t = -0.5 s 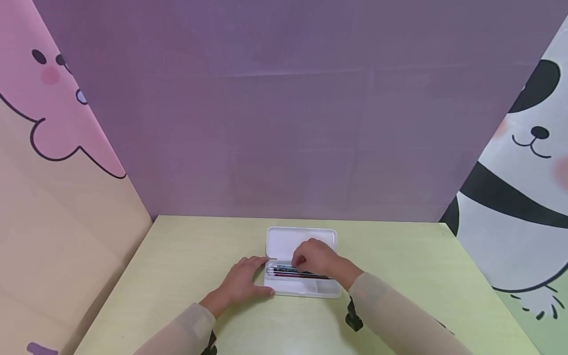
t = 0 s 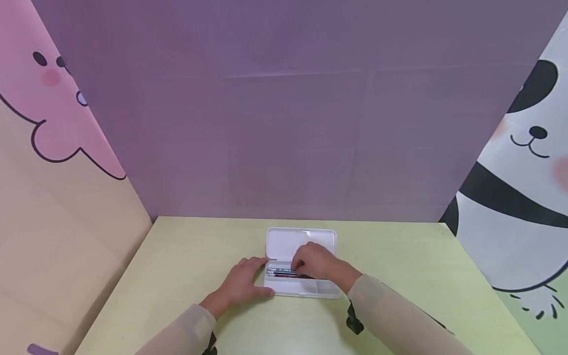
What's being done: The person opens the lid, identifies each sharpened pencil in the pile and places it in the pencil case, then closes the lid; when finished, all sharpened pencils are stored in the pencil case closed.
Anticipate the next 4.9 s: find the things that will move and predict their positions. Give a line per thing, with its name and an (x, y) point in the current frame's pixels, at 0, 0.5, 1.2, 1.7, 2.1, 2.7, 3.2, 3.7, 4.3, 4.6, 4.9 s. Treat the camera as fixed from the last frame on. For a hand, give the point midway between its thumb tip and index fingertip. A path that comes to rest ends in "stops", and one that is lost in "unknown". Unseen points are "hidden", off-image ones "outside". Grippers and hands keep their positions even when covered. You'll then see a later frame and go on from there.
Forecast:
dark green pencil: hidden hidden (412, 304) (412, 304) (413, 304) (406, 293) (366, 269) (316, 266) (301, 270) stops
right hand: (305, 269) (309, 264) (376, 257) (400, 281) (400, 286) (395, 279) (358, 259) (313, 259) (298, 267) stops

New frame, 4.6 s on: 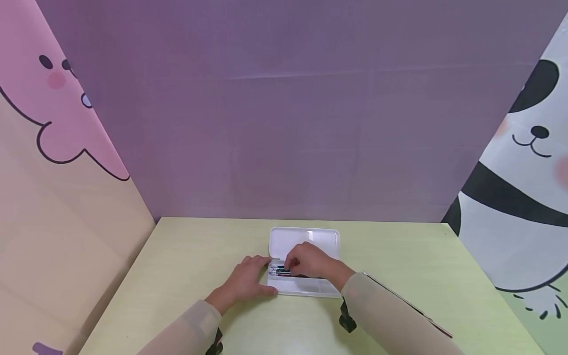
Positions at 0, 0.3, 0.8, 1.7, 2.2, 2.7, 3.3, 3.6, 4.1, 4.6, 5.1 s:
black pencil with white lettering: (407, 304) (407, 304) (407, 304) (407, 304) (406, 305) (395, 290) (357, 264) (328, 262) (306, 271) stops
right hand: (300, 269) (299, 268) (311, 263) (391, 272) (397, 284) (397, 285) (363, 262) (336, 261) (313, 268) (312, 270) (331, 256)

